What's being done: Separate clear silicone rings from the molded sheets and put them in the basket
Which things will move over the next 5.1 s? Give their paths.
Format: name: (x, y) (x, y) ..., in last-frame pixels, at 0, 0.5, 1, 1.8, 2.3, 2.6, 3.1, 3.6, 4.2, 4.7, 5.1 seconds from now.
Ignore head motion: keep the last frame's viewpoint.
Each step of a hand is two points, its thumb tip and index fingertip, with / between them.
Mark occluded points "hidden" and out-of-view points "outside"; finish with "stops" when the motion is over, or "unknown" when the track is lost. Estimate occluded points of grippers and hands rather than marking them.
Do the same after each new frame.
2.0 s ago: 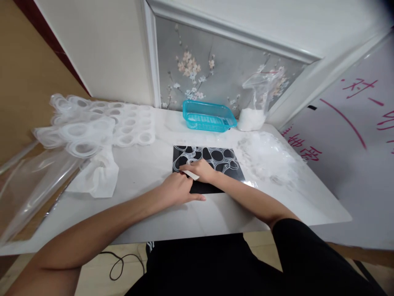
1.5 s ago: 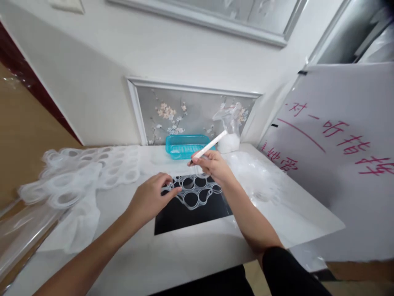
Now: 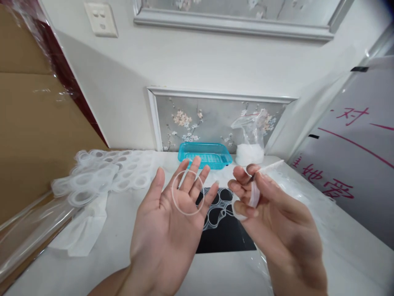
white pen-shaped craft knife: (265, 169) (252, 181) (262, 183) (283, 188) hidden hidden hidden hidden (174, 213) stops
small molded silicone sheet with holes: (216, 209) (216, 209) (216, 209) (216, 209) (216, 209) (199, 208) hidden hidden hidden hidden hidden
bunch of clear silicone rings: (254, 194) (227, 209) (213, 212) (224, 201) (256, 195) (271, 189) (326, 181) (294, 166) (234, 186) (201, 196) (197, 200)
single clear silicone ring: (188, 192) (183, 186) hidden hidden hidden hidden hidden hidden hidden hidden hidden
left hand: (167, 171)/(183, 158) (153, 164)/(180, 146) (167, 161)/(202, 146) (194, 161)/(216, 167) (195, 173)/(186, 159) (199, 199)/(190, 179) unknown
right hand: (257, 176)/(254, 173) (240, 193)/(236, 194) (232, 184)/(229, 184) (282, 179)/(259, 185) (313, 160)/(304, 159) (343, 155)/(351, 140) outside (321, 147)/(308, 145) (205, 173)/(208, 160) (181, 212)/(183, 174) (264, 169)/(236, 143)

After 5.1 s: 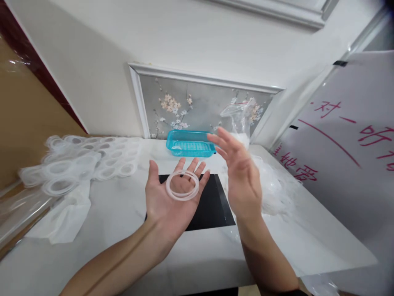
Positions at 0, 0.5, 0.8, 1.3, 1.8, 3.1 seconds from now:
bunch of clear silicone rings: (182, 185) (189, 175) (195, 181) (201, 194) (194, 198) (178, 195)
left hand: (157, 159)/(184, 156) (168, 155)/(198, 139) (140, 149)/(178, 127) (193, 192)/(189, 184) (188, 185)/(181, 190) (184, 174)/(189, 172)
right hand: (242, 154)/(219, 129) (215, 158)/(199, 148) (218, 156)/(187, 157) (220, 159)/(175, 167) (209, 159)/(173, 161) (181, 206)/(175, 219)

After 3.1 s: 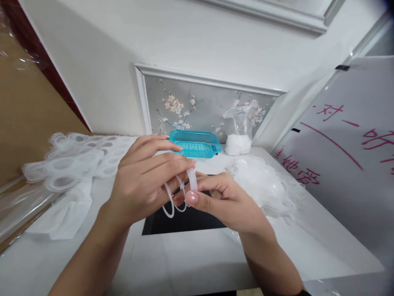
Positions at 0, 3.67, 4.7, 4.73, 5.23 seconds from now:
bunch of clear silicone rings: (183, 189) (197, 197) (177, 146) (176, 146) (174, 147)
left hand: (189, 169)/(194, 167) (205, 211)/(173, 202) (122, 159)/(115, 165) (118, 160)/(111, 167) (87, 160)/(76, 154)
right hand: (186, 199)/(180, 213) (189, 182)/(186, 184) (176, 147)/(178, 150) (176, 148)/(178, 151) (177, 150)/(178, 154)

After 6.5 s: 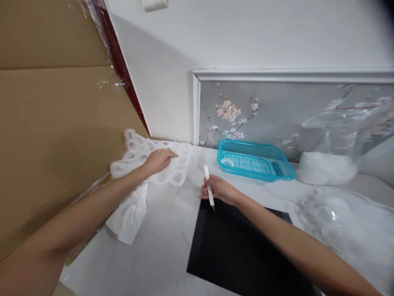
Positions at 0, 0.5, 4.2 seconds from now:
white pen-shaped craft knife: (209, 187) (193, 175) (164, 129)
large molded silicone ring sheet: (142, 164) (148, 169) (100, 135)
left hand: (168, 157)/(177, 157) (182, 181)/(180, 170) outside/(50, 11)
right hand: (203, 182)/(204, 184) (181, 175)/(185, 176) (146, 150)/(147, 125)

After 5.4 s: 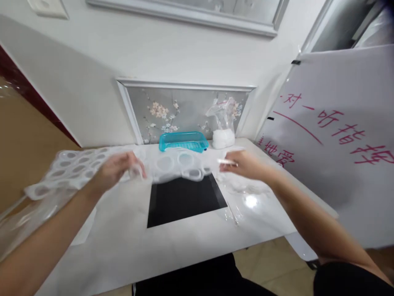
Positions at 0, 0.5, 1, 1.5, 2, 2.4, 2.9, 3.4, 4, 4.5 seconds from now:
white pen-shaped craft knife: (227, 162) (201, 159) (201, 151) (178, 175) (160, 186) (165, 188) (184, 157) (184, 185) (196, 171) (199, 182)
large molded silicone ring sheet: (179, 164) (184, 194) (183, 184) (182, 188) stops
left hand: (136, 159)/(133, 169) (152, 173)/(150, 170) (149, 160)/(151, 159) (157, 197)/(153, 181) (155, 210)/(152, 184) (155, 212)/(152, 184) (154, 219)/(148, 183) (168, 209)/(163, 183) (170, 209)/(165, 181) (187, 202)/(179, 178)
right hand: (220, 169)/(226, 169) (199, 165)/(202, 162) (202, 156)/(203, 154) (179, 160)/(173, 173) (150, 193)/(154, 193) (153, 197)/(153, 199) (170, 161)/(169, 163) (169, 191)/(171, 195) (187, 172)/(187, 175) (188, 187)/(188, 191)

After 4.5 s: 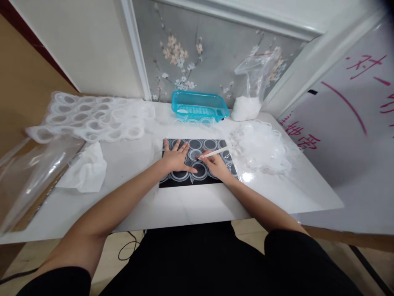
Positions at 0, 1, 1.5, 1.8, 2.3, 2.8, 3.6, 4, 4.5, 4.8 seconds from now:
white pen-shaped craft knife: (213, 153) (226, 154) (226, 155) (223, 151) (249, 154) (247, 155) (249, 170) (247, 170) (286, 153) (233, 171)
left hand: (197, 170)/(190, 145) (215, 169)/(209, 145) (213, 170)/(209, 145) (213, 170)/(208, 146) (228, 170)/(222, 146) (227, 170)/(222, 145) (232, 174)/(227, 148) (232, 177)/(226, 151) (232, 175)/(228, 148) (217, 177)/(213, 153)
right hand: (201, 156)/(200, 160) (218, 155)/(215, 160) (216, 158)/(214, 161) (223, 147)/(218, 148) (233, 156)/(228, 158) (232, 158)/(227, 159) (244, 163)/(238, 166) (239, 169)/(232, 173) (272, 145)/(263, 143) (224, 171)/(219, 173)

